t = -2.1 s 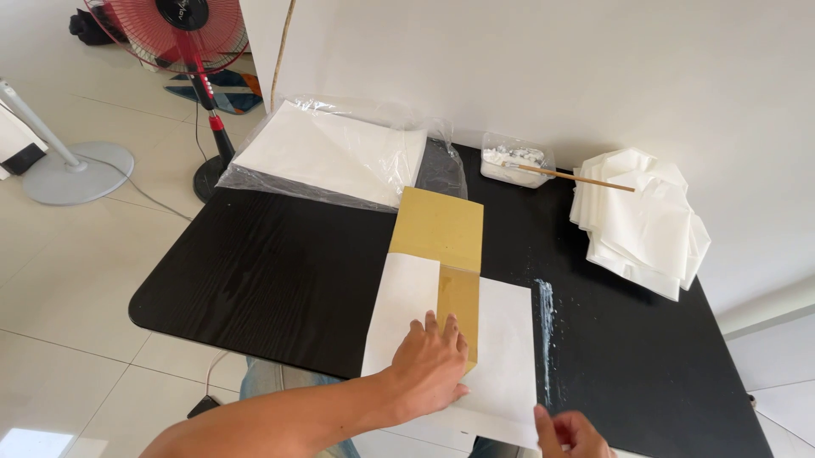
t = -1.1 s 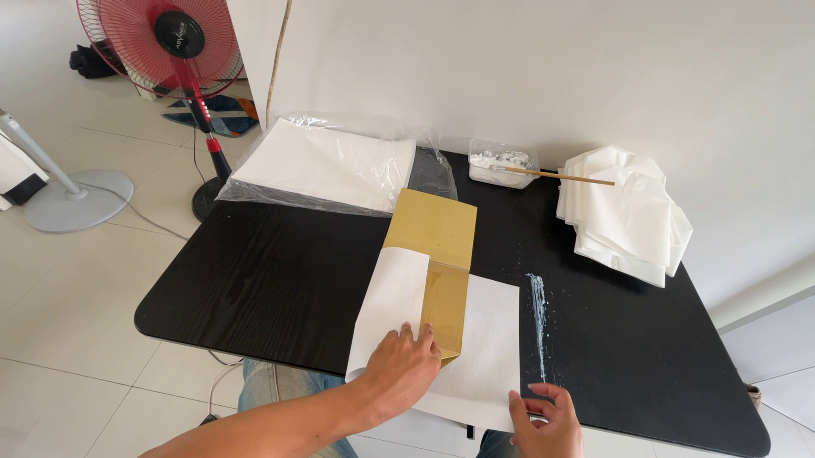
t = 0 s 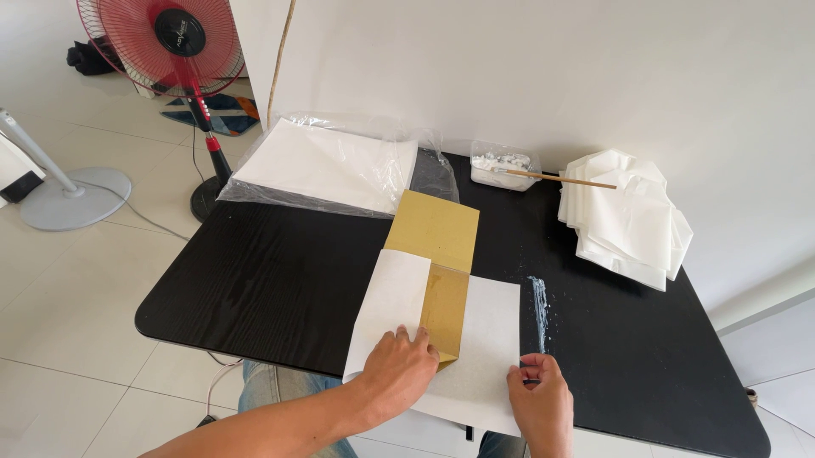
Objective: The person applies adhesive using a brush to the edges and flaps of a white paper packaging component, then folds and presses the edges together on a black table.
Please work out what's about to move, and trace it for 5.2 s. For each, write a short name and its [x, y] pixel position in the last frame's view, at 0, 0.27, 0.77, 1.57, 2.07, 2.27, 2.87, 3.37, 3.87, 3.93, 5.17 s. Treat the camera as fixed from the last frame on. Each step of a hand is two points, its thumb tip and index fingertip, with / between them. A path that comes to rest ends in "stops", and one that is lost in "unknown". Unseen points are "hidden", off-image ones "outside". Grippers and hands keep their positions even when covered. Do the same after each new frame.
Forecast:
white paper sheet: [467, 360] [468, 361] [415, 345] [412, 341] [413, 346] [418, 344] [415, 341] [417, 339] [419, 337] [419, 336] [430, 329]
left hand: [408, 357]/[413, 365] [457, 378]/[431, 348] [397, 310]/[400, 289] [394, 339]/[405, 273] [402, 359]/[413, 284] [398, 375]/[416, 319] [374, 452]/[413, 401] [418, 321]/[419, 281] [430, 323]/[431, 269] [430, 322]/[430, 267] [442, 310]/[434, 267]
right hand: [515, 368]/[521, 363] [487, 346]/[500, 329] [425, 284]/[436, 275] [430, 286]/[431, 266] [431, 283]/[428, 273] [429, 281]/[426, 269] [429, 278]/[426, 268] [480, 334]/[504, 359] [511, 376]/[515, 397] [513, 362]/[515, 382] [481, 272]/[470, 296]

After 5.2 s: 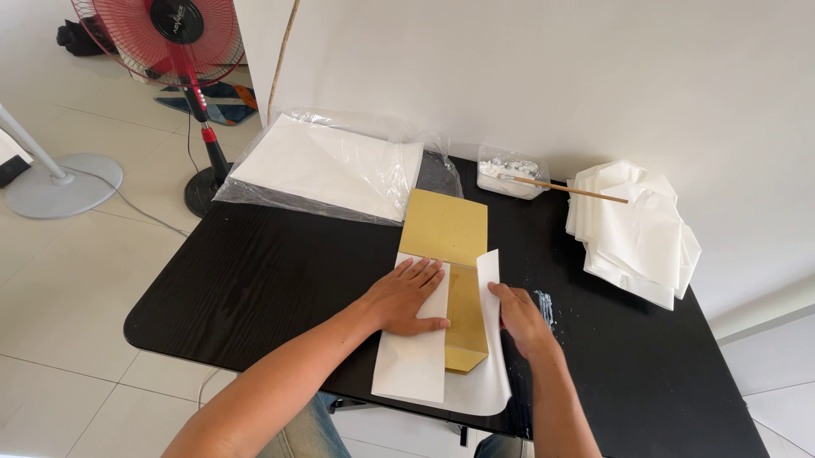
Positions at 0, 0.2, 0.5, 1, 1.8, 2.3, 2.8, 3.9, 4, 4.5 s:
left hand: [451, 323]/[442, 276] [452, 321]/[443, 274] [453, 321]/[446, 274] [450, 301]/[450, 260] [443, 308]/[453, 272] [450, 312]/[456, 278] [448, 310]/[453, 277] stops
right hand: [490, 283]/[479, 307] [482, 289]/[472, 313] [467, 292]/[464, 319] [453, 300]/[448, 318] [441, 341]/[439, 328] [486, 310]/[481, 293] [481, 348]/[477, 319] [445, 437]/[420, 395] [450, 446]/[419, 407] [409, 447]/[374, 369]

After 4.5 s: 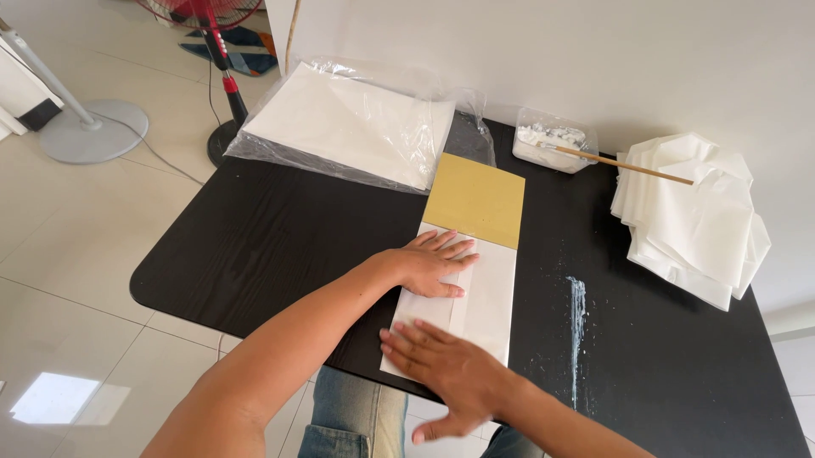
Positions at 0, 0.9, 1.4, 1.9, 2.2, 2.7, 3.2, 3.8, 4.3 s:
white paper sheet: [452, 309] [443, 326] [452, 327] [457, 329] [461, 325] [463, 315] [461, 294] stops
yellow cardboard template: [471, 219] [468, 235] [468, 243] [472, 223] stops
wooden-handled glue brush: [614, 163] [614, 163] [614, 163] [614, 163] [614, 163] [614, 163] [615, 162] [634, 156] [629, 159]
left hand: [462, 292]/[477, 257] [453, 299]/[463, 242] [448, 299]/[464, 253] [456, 305]/[476, 266] [527, 284]/[515, 260] [545, 296]/[550, 274] [549, 288]/[558, 272] [544, 292]/[544, 285] [542, 294]/[545, 285]
right hand: [413, 442]/[382, 350] [490, 399]/[496, 379] [552, 424]/[566, 393] [554, 408]/[556, 398] [578, 388]/[574, 383] [649, 210]/[637, 227] [629, 147]/[615, 162] [645, 151]/[631, 150] [643, 154]/[630, 155]

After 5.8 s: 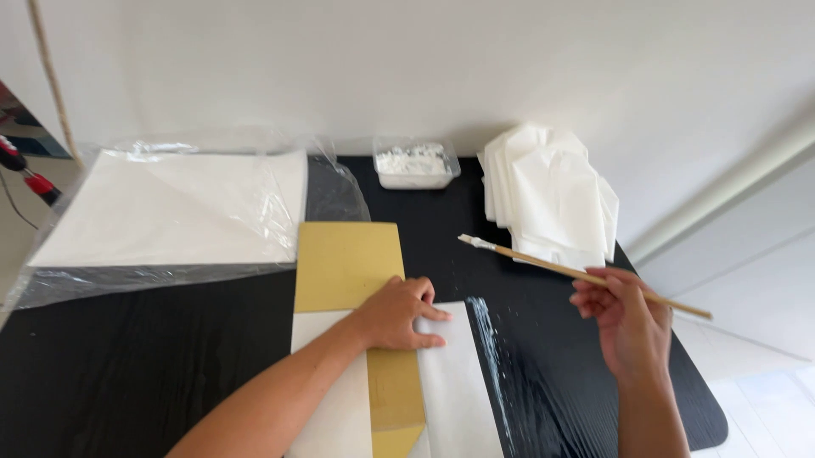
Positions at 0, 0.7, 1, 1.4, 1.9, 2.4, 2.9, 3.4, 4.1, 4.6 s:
white paper sheet: [369, 391] [372, 408] [370, 404] [377, 400] stops
wooden-handled glue brush: [579, 275] [582, 374] [598, 384] [598, 386] [576, 379] [568, 381] [563, 376] [557, 373] [555, 394] [569, 420]
left hand: [443, 342]/[447, 318] [444, 345]/[450, 314] [444, 345]/[450, 315] [448, 341]/[453, 312] [449, 343]/[456, 313] [449, 344]/[456, 312] [449, 343]/[456, 307] [450, 342]/[455, 306] [450, 343]/[455, 300] [448, 344]/[452, 299]
right hand: [609, 279]/[588, 271] [606, 382]/[583, 367] [623, 389]/[598, 373] [617, 390]/[593, 372] [589, 383]/[572, 366] [584, 383]/[564, 369] [575, 377]/[556, 365] [568, 378]/[550, 364] [564, 409]/[548, 386] [577, 435]/[553, 411]

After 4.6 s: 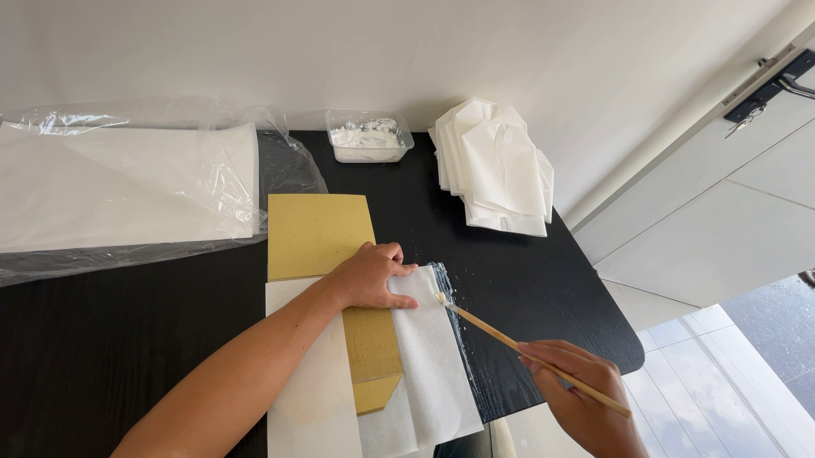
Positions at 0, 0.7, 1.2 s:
wooden-handled glue brush: [530, 354] [538, 378] [577, 424]
right hand: [537, 365]/[516, 349] [548, 393]/[526, 376] [588, 436]/[566, 410]

